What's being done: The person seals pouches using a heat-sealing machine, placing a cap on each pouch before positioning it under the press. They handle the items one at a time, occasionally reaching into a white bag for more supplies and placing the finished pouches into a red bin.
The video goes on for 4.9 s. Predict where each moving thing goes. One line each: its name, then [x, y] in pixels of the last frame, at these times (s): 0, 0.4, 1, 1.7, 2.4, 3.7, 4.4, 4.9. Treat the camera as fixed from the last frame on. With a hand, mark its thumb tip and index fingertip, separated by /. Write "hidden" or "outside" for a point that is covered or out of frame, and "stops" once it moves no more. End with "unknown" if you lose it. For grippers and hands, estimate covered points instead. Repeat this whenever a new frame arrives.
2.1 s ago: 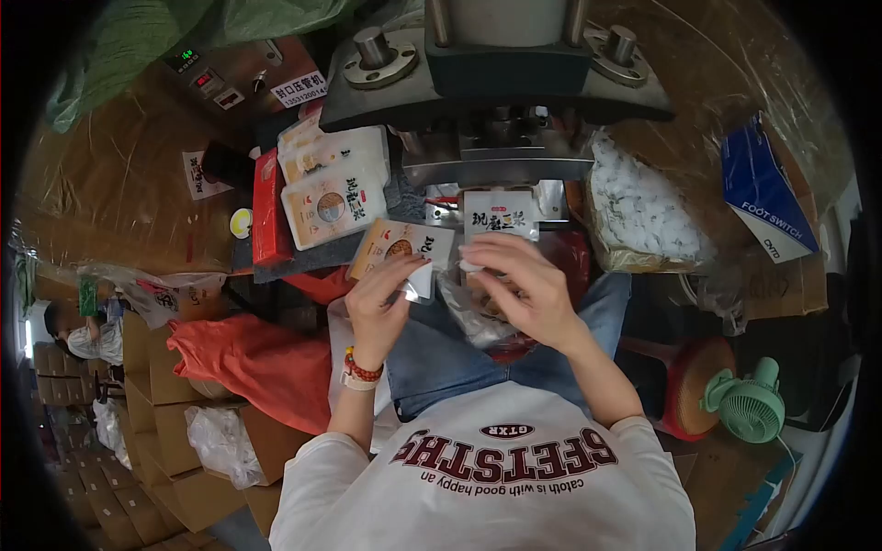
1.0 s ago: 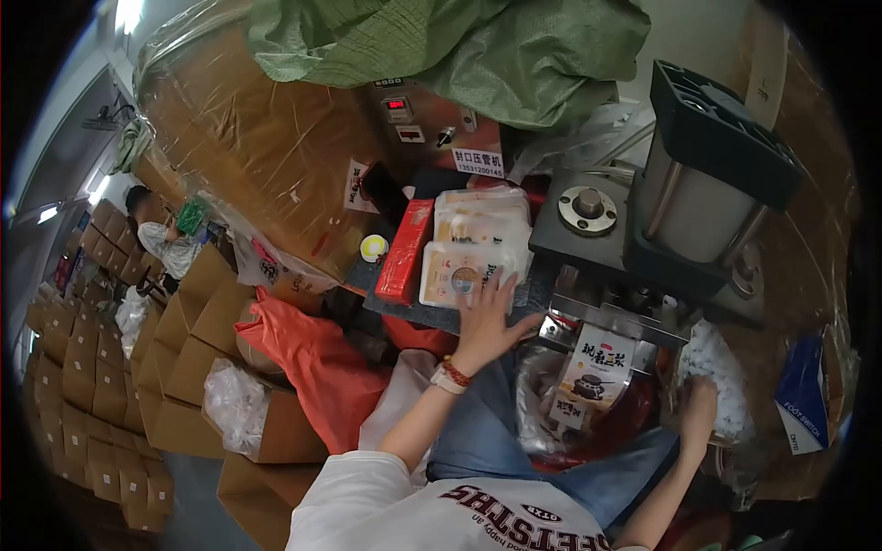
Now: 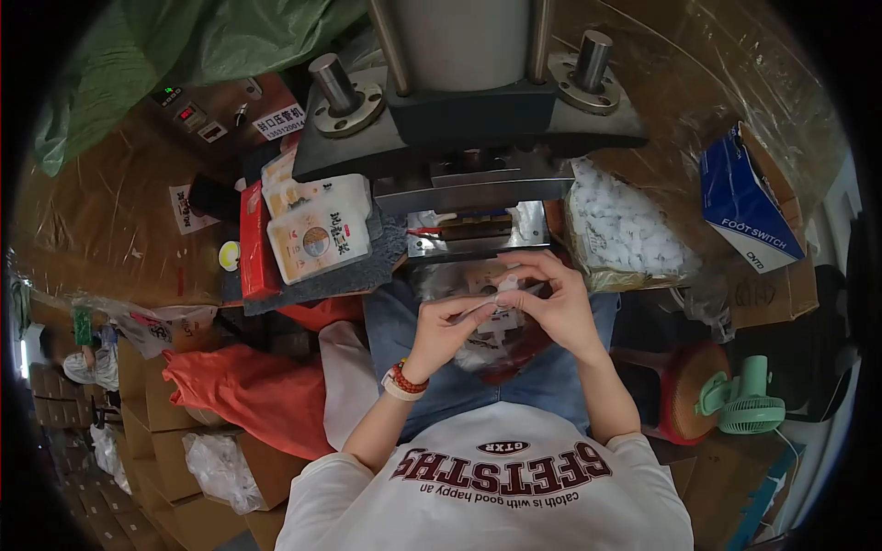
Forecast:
printed pouch: [475, 303] [480, 294] [480, 270] [478, 268] hidden hidden hidden hidden
printed pouch: [318, 238] [318, 238] [318, 238] [318, 238] [422, 316] [471, 268] hidden hidden
printed pouch: hidden hidden hidden hidden [320, 245] [362, 293] [468, 297] [472, 327]
white spout cap: [506, 287] [515, 281] [475, 218] hidden hidden hidden hidden hidden
white spout cap: hidden hidden hidden hidden hidden [474, 292] [498, 293] [503, 318]
left hand: [487, 311]/[491, 300] [474, 304]/[480, 286] [467, 242]/[475, 246] [410, 234]/[397, 227] [426, 339]/[441, 315] [376, 315]/[381, 289] [444, 319]/[461, 294] [458, 327]/[473, 306]
right hand: [503, 298]/[501, 260] [510, 293]/[511, 271] [714, 254]/[708, 252] [594, 227]/[598, 213] [473, 338]/[471, 310] [489, 308]/[485, 284] [518, 310]/[509, 289] [512, 326]/[503, 298]

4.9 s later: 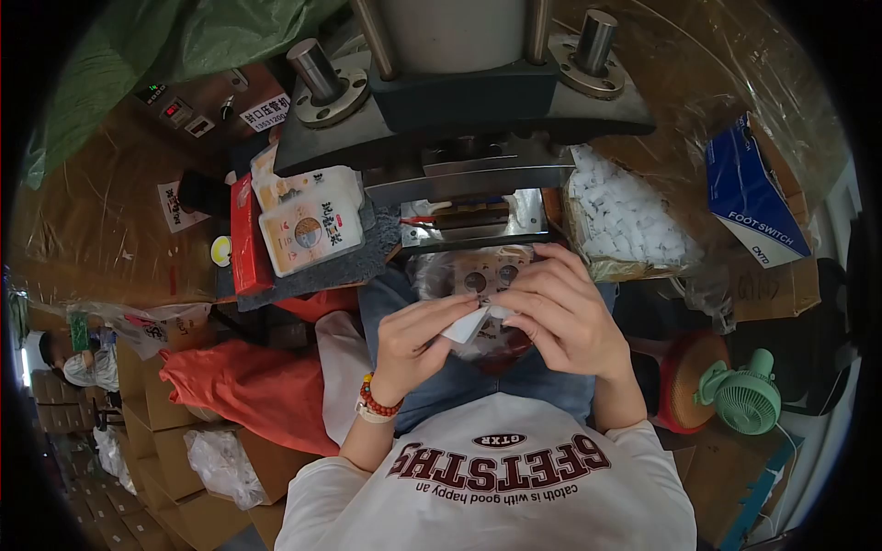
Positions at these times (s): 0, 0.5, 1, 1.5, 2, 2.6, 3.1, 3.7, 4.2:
printed pouch: [469, 322] [478, 257] [479, 255] [476, 244] [478, 297] [478, 297] hidden hidden hidden
printed pouch: [311, 230] [311, 230] [311, 230] [311, 230] [304, 237] [338, 274] [396, 306] [478, 259] [475, 258]
printed pouch: hidden hidden hidden hidden hidden [309, 230] [309, 230] [309, 230] [340, 255]
white spout cap: [500, 313] [471, 204] [471, 204] [471, 203] hidden hidden hidden hidden hidden
white spout cap: hidden hidden hidden hidden hidden [619, 224] [451, 316] [472, 206] hidden
left hand: [454, 321]/[469, 299] [460, 231]/[467, 235] [457, 228]/[467, 235] [447, 225]/[458, 231] [380, 232]/[335, 207] [364, 305]/[364, 272] [409, 327]/[425, 305] [470, 227]/[479, 227] [355, 283]/[353, 248]
right hand: [510, 321]/[501, 293] [579, 349]/[575, 339] [570, 457]/[614, 407] [530, 505]/[518, 523] [601, 233]/[599, 214] [612, 229]/[619, 219] [488, 335]/[468, 313] [585, 212]/[588, 193] [550, 272]/[554, 244]

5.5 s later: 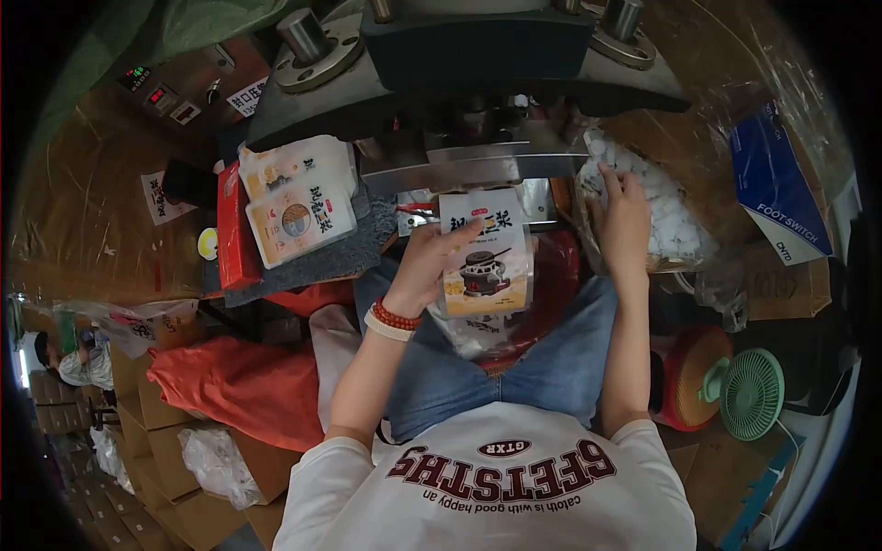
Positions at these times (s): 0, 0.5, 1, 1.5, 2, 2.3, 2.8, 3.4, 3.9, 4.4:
printed pouch: [300, 219] [334, 266] [405, 297] [487, 265] [481, 244] [481, 244] hidden hidden hidden hidden
printed pouch: hidden [299, 220] [299, 220] [299, 220] [316, 230] [366, 284] [483, 306] [480, 241] [480, 241] hidden
printed pouch: hidden hidden hidden hidden hidden [297, 222] [297, 222] [294, 224] [397, 304] [485, 282]
white spout cap: hidden [597, 199] [479, 301] [474, 193] hidden hidden hidden hidden hidden hidden
white spout cap: hidden hidden hidden hidden [606, 187] [507, 294] [490, 246] hidden hidden hidden
white spout cap: hidden hidden hidden hidden hidden hidden hidden [612, 198] [448, 301] [478, 199]
left hand: [476, 225]/[486, 229] [357, 293]/[350, 257] [408, 322]/[427, 293] [470, 233]/[481, 235] [358, 269]/[328, 229] [366, 310]/[374, 280] [475, 307]/[472, 299] [360, 216]/[327, 194] [391, 321]/[408, 291] [478, 243]/[487, 250]
right hand: [601, 194]/[608, 170] [597, 207]/[597, 189] [495, 322]/[489, 299] [607, 201]/[615, 172] [609, 201]/[610, 186] [505, 309]/[511, 257] [518, 282]/[516, 240] [604, 207]/[608, 194] [460, 318]/[461, 302] [607, 208]/[618, 186]

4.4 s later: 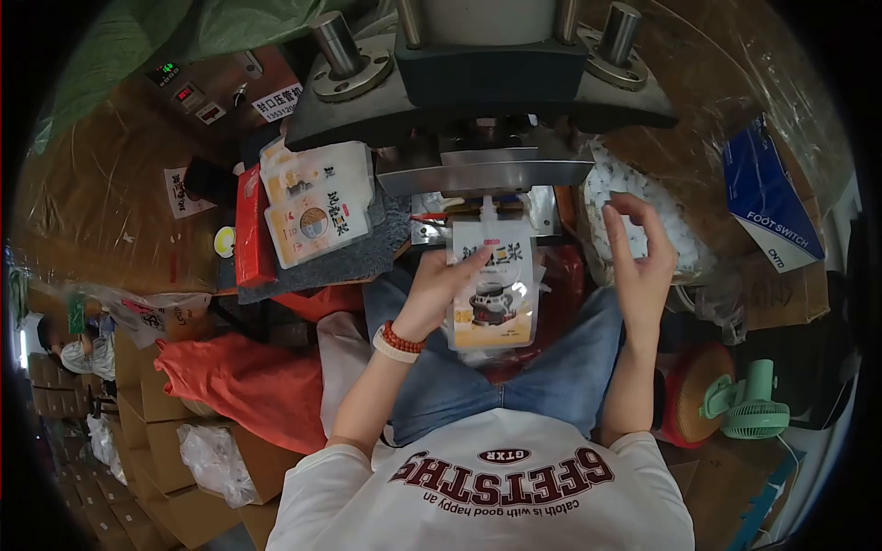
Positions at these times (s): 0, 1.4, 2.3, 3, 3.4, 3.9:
printed pouch: [317, 223] [494, 305] [487, 256] hidden hidden hidden
printed pouch: hidden [317, 222] [366, 280] [488, 264] [486, 249] [486, 249]
printed pouch: hidden hidden [314, 221] [314, 221] [311, 222] [409, 288]
white spout cap: hidden hidden [560, 259] [484, 202] hidden hidden
left hand: [486, 251]/[495, 259] [496, 287]/[496, 286] [375, 301]/[387, 274] [479, 228]/[487, 233] [372, 218]/[334, 191] [409, 312]/[420, 287]
right hand: [606, 219]/[616, 199] [557, 251]/[564, 221] [557, 269]/[554, 246] [616, 208]/[619, 194] [609, 233]/[608, 218] [490, 308]/[486, 291]

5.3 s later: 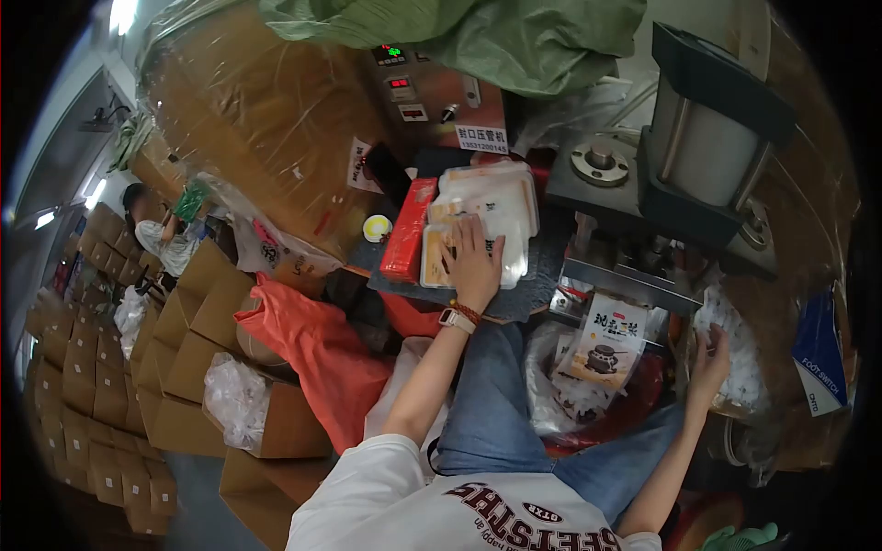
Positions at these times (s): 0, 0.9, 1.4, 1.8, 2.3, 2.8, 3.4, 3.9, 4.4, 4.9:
printed pouch: [471, 256] [590, 391] [610, 346] [611, 337] hidden hidden hidden hidden hidden hidden
printed pouch: hidden [491, 260] [491, 260] [488, 268] [565, 339] [572, 350] [596, 383] [609, 344] [609, 344] hidden
printed pouch: hidden hidden hidden hidden [485, 262] [485, 262] [485, 262] [485, 262] [509, 319] [567, 362]
white spout cap: hidden hidden hidden [706, 353] [626, 370] [627, 351] [618, 331] hidden hidden hidden
white spout cap: hidden hidden hidden hidden hidden hidden hidden hidden [699, 346] [595, 378]
left hand: [502, 245]/[470, 218] [573, 393]/[595, 380] [617, 311]/[619, 317] [511, 330]/[508, 281] [542, 366]/[567, 346] [552, 379]/[581, 361] [599, 363]/[599, 369] [568, 294]/[547, 269] [502, 344]/[523, 321] [545, 377]/[577, 363]
right hand: [702, 337]/[709, 326] [608, 403]/[620, 376] [696, 345]/[700, 340] [701, 354]/[708, 348] [615, 379]/[626, 358] [626, 393]/[624, 361] [671, 353]/[685, 332] [699, 342]/[705, 329] [688, 357]/[701, 335] [601, 400]/[604, 378]

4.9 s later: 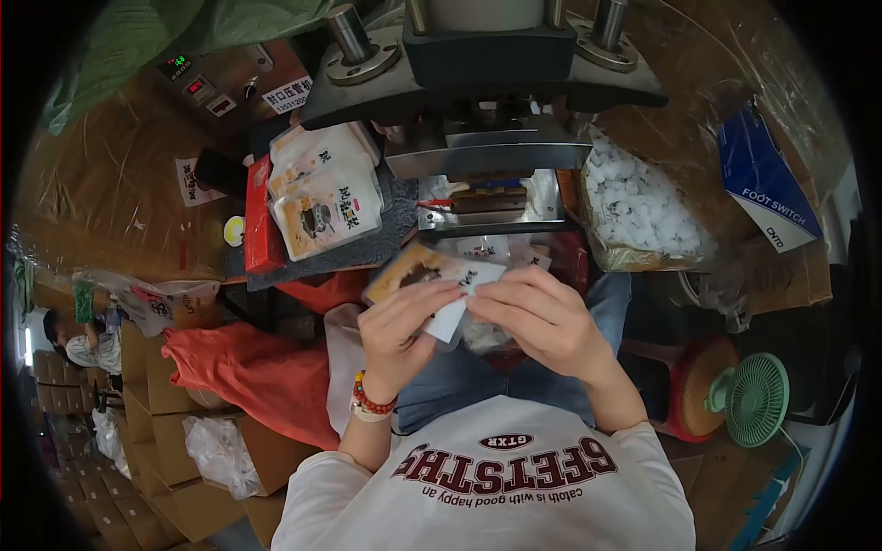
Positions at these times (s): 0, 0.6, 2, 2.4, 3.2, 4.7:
printed pouch: [430, 288] [494, 243] hidden hidden hidden hidden
printed pouch: [327, 215] [327, 215] [422, 280] [491, 288] [485, 241] hidden
printed pouch: hidden hidden [329, 215] [329, 215] [340, 255] [490, 231]
printed pouch: hidden hidden hidden hidden [322, 208] [373, 257]
white spout cap: hidden hidden [482, 294] [498, 231] hidden hidden
left hand: [425, 310]/[449, 283] [485, 208]/[490, 216] [434, 308]/[456, 284] [488, 265]/[493, 273] [367, 284]/[368, 255] [382, 285]/[381, 260]
right hand: [494, 314]/[480, 291] [603, 210]/[601, 191] [484, 309]/[465, 247] [551, 243]/[569, 189] [561, 239]/[566, 220] [564, 239]/[560, 222]

